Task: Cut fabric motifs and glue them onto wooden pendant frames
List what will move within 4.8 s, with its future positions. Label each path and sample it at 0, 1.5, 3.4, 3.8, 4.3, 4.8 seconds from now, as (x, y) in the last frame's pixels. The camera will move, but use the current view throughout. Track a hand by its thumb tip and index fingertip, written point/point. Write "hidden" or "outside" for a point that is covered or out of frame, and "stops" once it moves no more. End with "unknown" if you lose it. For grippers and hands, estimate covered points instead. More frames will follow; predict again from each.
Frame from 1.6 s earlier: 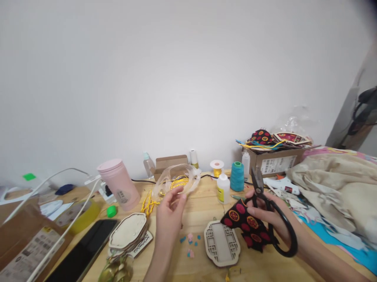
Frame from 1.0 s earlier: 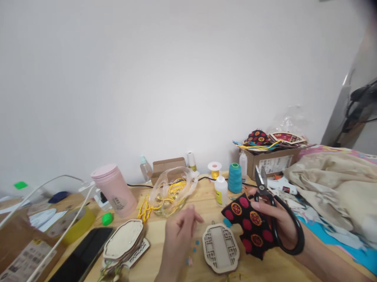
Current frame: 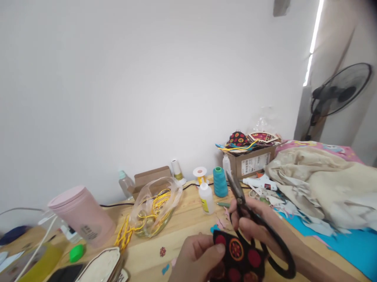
black scissors: (249, 215) (237, 249) hidden (271, 229) (274, 231) (263, 236)
black fabric piece with red and gold motifs: (238, 255) (211, 252) outside (233, 269) (243, 266) (226, 257)
left hand: (226, 243)/(231, 252) (213, 232)/(214, 238) (238, 265)/(237, 267) (214, 262)/(230, 243) (230, 258)/(235, 237) (230, 256)/(233, 245)
right hand: (237, 221)/(233, 214) (228, 272)/(213, 255) unknown

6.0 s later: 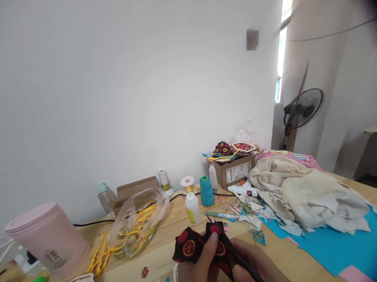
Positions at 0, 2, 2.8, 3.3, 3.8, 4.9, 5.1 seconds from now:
black scissors: (236, 255) hidden hidden (254, 261) (252, 263) (262, 265) (269, 265)
black fabric piece with red and gold motifs: (203, 247) (208, 252) (214, 255) stops
left hand: (215, 231)/(211, 230) (220, 240)/(214, 235) (229, 242)/(224, 236) (226, 240)/(224, 248) (224, 241)/(224, 248) (233, 251)/(231, 250) (229, 247)/(228, 248)

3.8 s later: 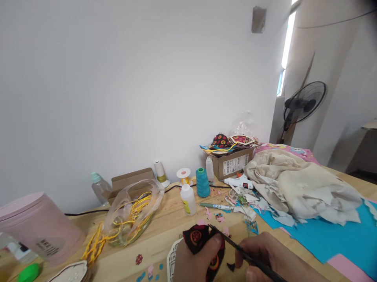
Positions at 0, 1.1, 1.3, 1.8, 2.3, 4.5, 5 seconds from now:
black scissors: (244, 254) (254, 255) (261, 254) (240, 224) (251, 217) hidden hidden
black fabric piece with red and gold motifs: (206, 247) (210, 249) (209, 247) (211, 244) (220, 234) (201, 229) (201, 229)
left hand: (217, 232)/(217, 238) (225, 242)/(224, 241) (222, 238)/(221, 238) (224, 241)/(224, 229) (205, 226)/(219, 233) (214, 231)/(209, 222) (215, 233)/(210, 222)
right hand: outside/(244, 276) (257, 281)/(265, 280) outside/(261, 266) (225, 240)/(221, 233) (230, 223)/(230, 212) unknown

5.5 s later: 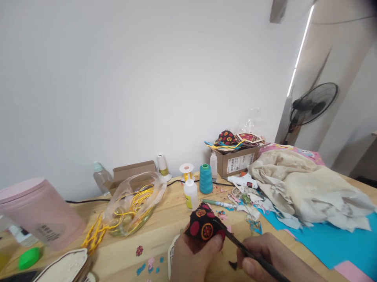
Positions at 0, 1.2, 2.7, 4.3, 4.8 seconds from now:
black scissors: (242, 248) (251, 257) (246, 250) hidden hidden
black fabric piece with red and gold motifs: (205, 226) (210, 229) (216, 234) (214, 232) (212, 231)
left hand: (220, 231)/(214, 221) (225, 242)/(213, 219) (218, 239)/(217, 222) (222, 235)/(223, 239) (221, 233)/(222, 237)
right hand: (240, 274)/(255, 279) (247, 274)/outside (245, 261)/(266, 277) unknown

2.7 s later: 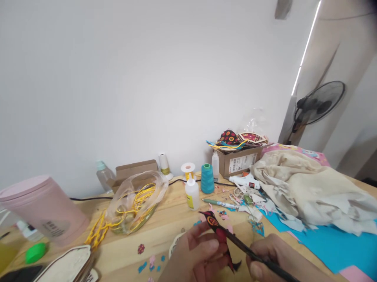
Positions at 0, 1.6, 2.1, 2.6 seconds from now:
left hand: (219, 239)/(218, 222) (223, 235)/(224, 239) (222, 233)/(224, 237) (224, 237)/(225, 242)

